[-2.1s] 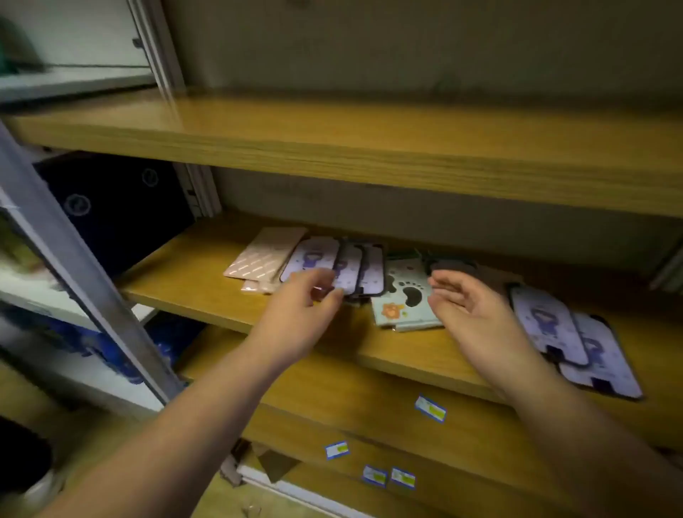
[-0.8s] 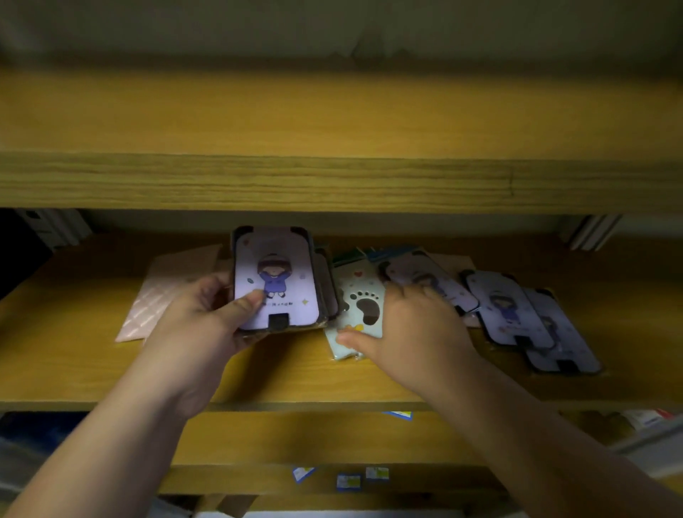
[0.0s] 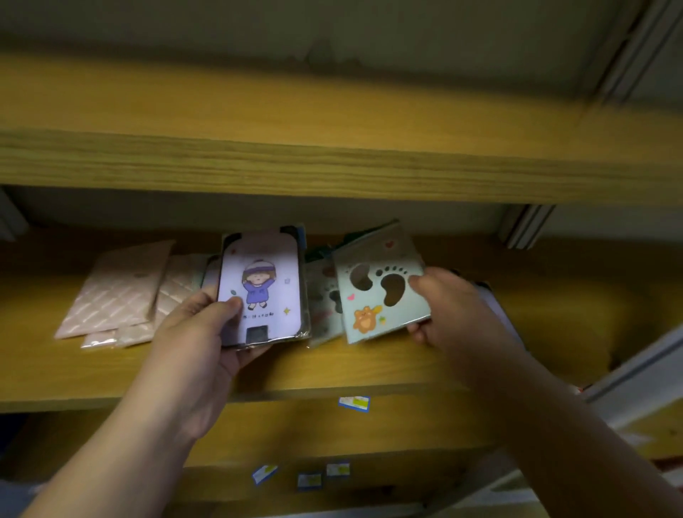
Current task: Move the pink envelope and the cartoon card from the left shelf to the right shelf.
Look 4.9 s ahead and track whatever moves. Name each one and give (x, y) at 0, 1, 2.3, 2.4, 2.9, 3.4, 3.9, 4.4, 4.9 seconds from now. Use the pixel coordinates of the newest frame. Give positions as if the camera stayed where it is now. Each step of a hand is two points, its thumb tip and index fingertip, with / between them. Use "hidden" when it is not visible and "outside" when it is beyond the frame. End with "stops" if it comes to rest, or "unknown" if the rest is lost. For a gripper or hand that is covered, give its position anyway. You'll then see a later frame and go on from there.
purple cartoon card: (261, 286) outside outside outside outside stops
green footprint card with bear: (380, 282) outside outside outside outside outside stops
left hand: (238, 300)/(243, 292) outside outside outside outside outside outside outside outside/(586, 492)
right hand: (412, 280)/(402, 290) outside outside outside outside outside outside outside (675, 491)/(612, 433)

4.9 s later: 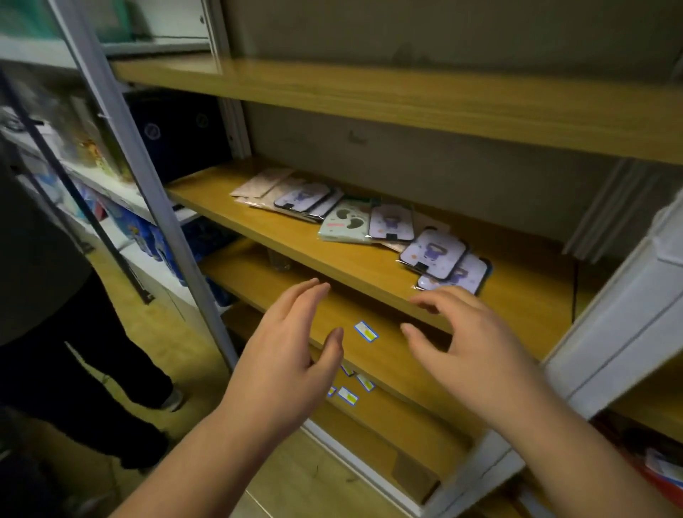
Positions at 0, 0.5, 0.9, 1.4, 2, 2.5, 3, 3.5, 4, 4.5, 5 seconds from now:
pink quilted envelope: (261, 183) (261, 183) (261, 183) (264, 182) (257, 177) (264, 182) (281, 187) (339, 268) (563, 458) outside outside
purple cartoon card: (302, 197) (302, 197) (302, 197) (302, 197) (306, 198) (324, 197) (362, 192) (436, 306) outside outside outside
left hand: (346, 330)/(331, 274) (307, 238)/(299, 207) (269, 200)/(268, 184) (265, 183)/(247, 173) (243, 170)/(247, 169) (248, 175)/(256, 174) (263, 181)/(268, 177) (318, 270)/(326, 256) (534, 453)/(538, 411) outside outside
right hand: (403, 329)/(400, 295) (340, 232)/(343, 214) (311, 209)/(320, 194) (286, 199)/(300, 185) (293, 199)/(333, 190) (317, 194)/(328, 205) (372, 194)/(364, 199) (476, 312)/(468, 306) outside outside outside

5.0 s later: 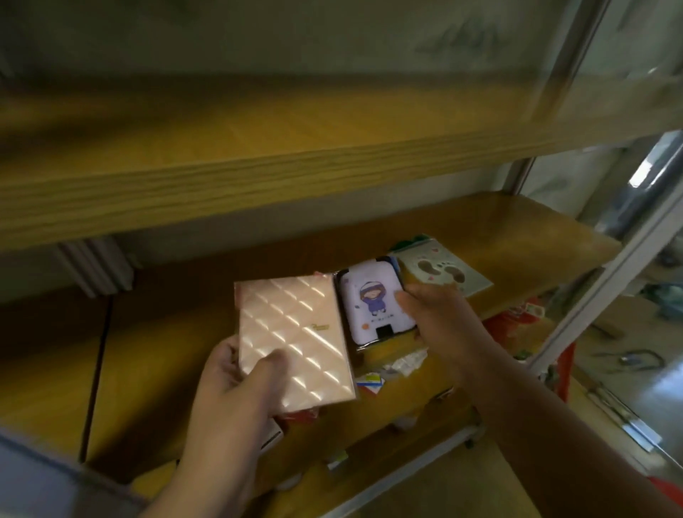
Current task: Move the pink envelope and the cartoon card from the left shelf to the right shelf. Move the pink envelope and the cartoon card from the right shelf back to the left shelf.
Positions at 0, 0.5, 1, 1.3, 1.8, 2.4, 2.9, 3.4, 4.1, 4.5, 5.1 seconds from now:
pink quilted envelope: (293, 342) (326, 323) (446, 265) (494, 250) (508, 249) stops
purple cartoon card: (376, 300) (361, 298) (353, 297) stops
left hand: (280, 353)/(266, 334) (333, 327)/(313, 317) (462, 269)/(446, 263) (507, 251)/(485, 241) (512, 245)/(506, 224) (420, 320)/(401, 287) outside/(217, 467) unknown
right hand: (397, 293)/(391, 309) (377, 289)/(383, 284) (526, 255)/(515, 234) (575, 246)/(565, 225) (571, 247)/(557, 229) (468, 280)/(451, 261) (344, 400)/(319, 365) outside outside outside outside

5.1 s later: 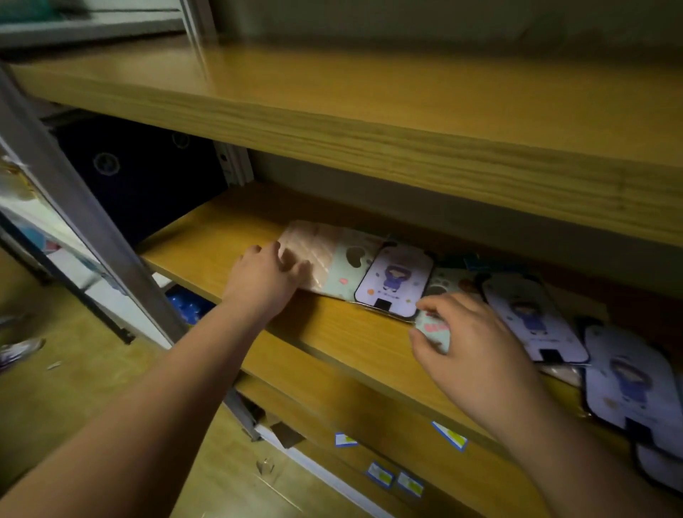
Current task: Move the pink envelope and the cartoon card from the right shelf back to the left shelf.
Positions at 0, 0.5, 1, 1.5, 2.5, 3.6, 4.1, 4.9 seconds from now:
pink quilted envelope: (293, 248) (289, 248) (318, 242) (337, 252) outside hidden outside hidden
purple cartoon card: (395, 279) (395, 279) (395, 275) (419, 281) outside hidden outside outside
left hand: (306, 260)/(279, 247) (276, 231)/(270, 231) (285, 222)/(289, 229) (300, 250)/(301, 253) outside unknown
right hand: (413, 331)/(414, 304) (404, 303)/(421, 284) (367, 292)/(429, 252) (424, 281)/(429, 283) unknown

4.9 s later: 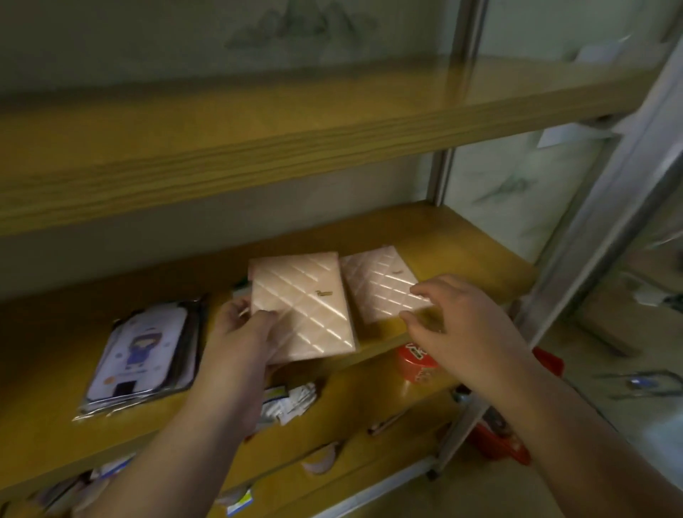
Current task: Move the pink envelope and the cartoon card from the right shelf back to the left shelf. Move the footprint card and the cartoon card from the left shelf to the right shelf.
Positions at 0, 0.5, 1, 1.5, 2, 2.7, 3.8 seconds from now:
pink quilted envelope: (302, 307) (371, 280) (378, 276) stops
left hand: (275, 310)/(268, 295) (367, 274)/(345, 254) (333, 316)/(322, 284) (167, 404)/(139, 355) outside unknown
right hand: (401, 312)/(405, 283) (474, 306)/(462, 278) (402, 294)/(394, 274) (252, 354)/(250, 329) outside unknown

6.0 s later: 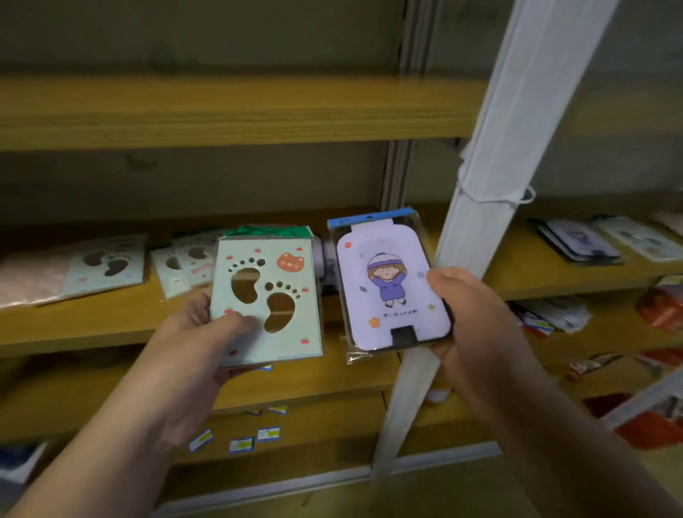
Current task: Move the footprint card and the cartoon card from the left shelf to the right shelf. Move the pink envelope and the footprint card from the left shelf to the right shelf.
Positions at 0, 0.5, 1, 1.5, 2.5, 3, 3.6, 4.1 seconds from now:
green footprint card with cat: (266, 298) (546, 369) (622, 314) (571, 245) (640, 233) (661, 232) stops
purple cartoon card: (391, 284) (682, 348) outside (662, 249) (641, 235) (631, 229) stops
left hand: (263, 319)/(260, 286) (588, 436)/(511, 352) (636, 329)/(608, 299) (578, 252)/(562, 233) (659, 239)/(631, 226) (678, 233)/(648, 217) outside/(675, 227) (682, 263)/(659, 233)
right hand: (424, 273)/(417, 271) outside outside outside/(678, 256) outside outside outside outside

